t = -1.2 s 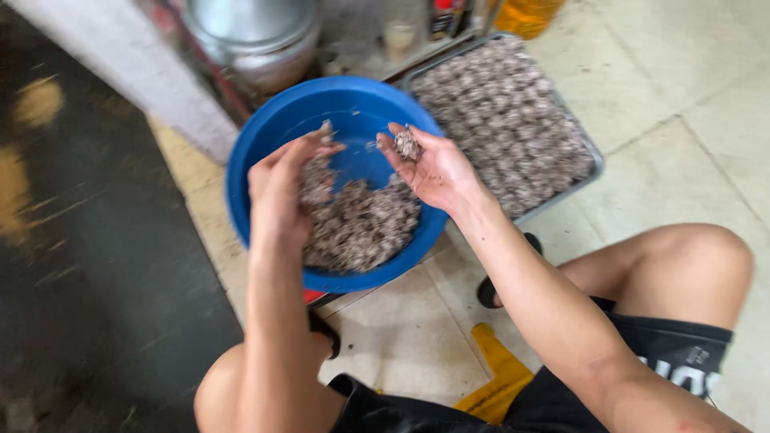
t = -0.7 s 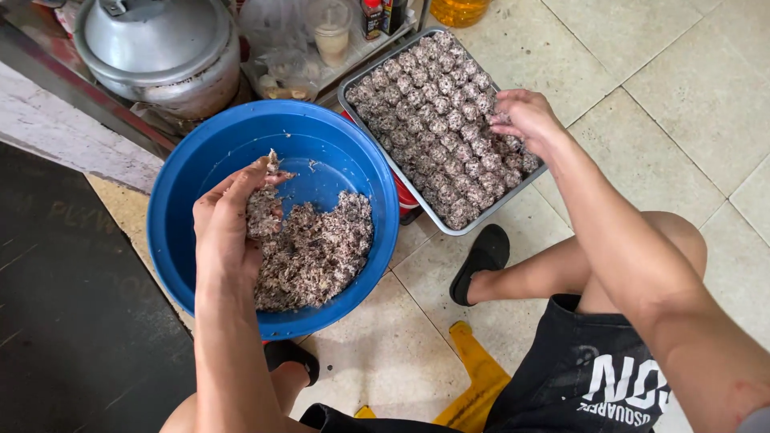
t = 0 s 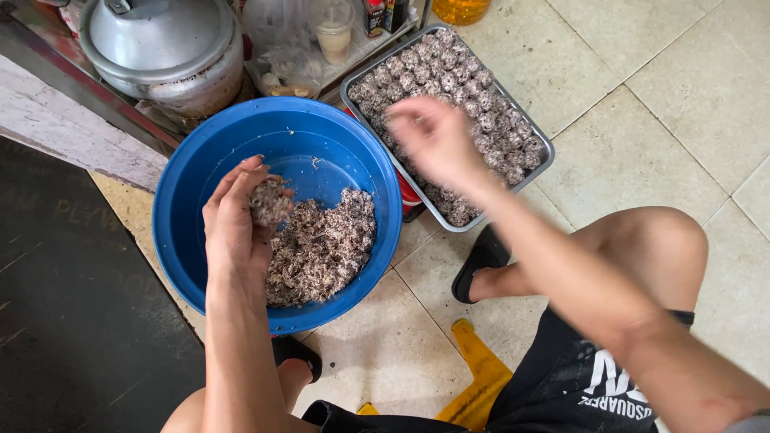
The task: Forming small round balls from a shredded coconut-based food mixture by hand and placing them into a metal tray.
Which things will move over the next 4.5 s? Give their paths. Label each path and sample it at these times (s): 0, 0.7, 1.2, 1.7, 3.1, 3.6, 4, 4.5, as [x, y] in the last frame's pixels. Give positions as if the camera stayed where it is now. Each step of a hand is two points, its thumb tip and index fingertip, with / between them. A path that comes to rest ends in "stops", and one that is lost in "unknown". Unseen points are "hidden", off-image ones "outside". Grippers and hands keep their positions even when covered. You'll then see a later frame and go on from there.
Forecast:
small shredded coconut ball: hidden hidden [288, 163] [286, 160] [337, 189] [335, 181] [333, 180] [497, 113]
handful of shredded coconut mixture: [271, 201] [289, 216] [275, 202] [260, 196] [241, 188] [239, 188] [237, 189] [248, 179]
left hand: [260, 166]/[257, 160] [240, 167]/[289, 183] [235, 160]/[282, 174] [246, 159]/[263, 168] [225, 162]/[240, 158] [221, 159]/[237, 158] [218, 159]/[234, 157] [231, 149]/[246, 150]
right hand: [392, 124]/[387, 116] [227, 166]/[266, 185] [241, 160]/[260, 171] [300, 117]/[257, 135] [334, 140]/[333, 171] [333, 153]/[317, 170] [338, 137]/[328, 162] [490, 82]/[487, 101]

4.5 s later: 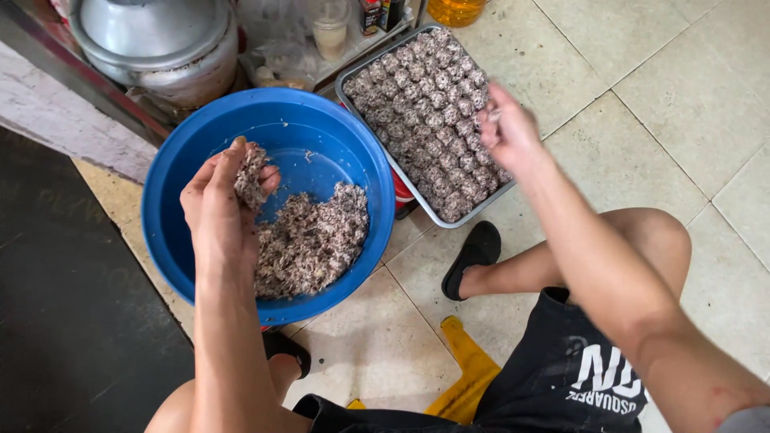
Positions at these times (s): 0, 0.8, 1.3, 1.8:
handful of shredded coconut mixture: [250, 174] [264, 177] [288, 175] [288, 165]
left hand: [235, 144]/[249, 146] [247, 148]/[263, 145] [205, 158]/[266, 152] [260, 169]/[277, 165]
right hand: [487, 86]/[483, 104] [501, 82]/[499, 78] [272, 186]/[278, 150] [260, 136]/[274, 163]

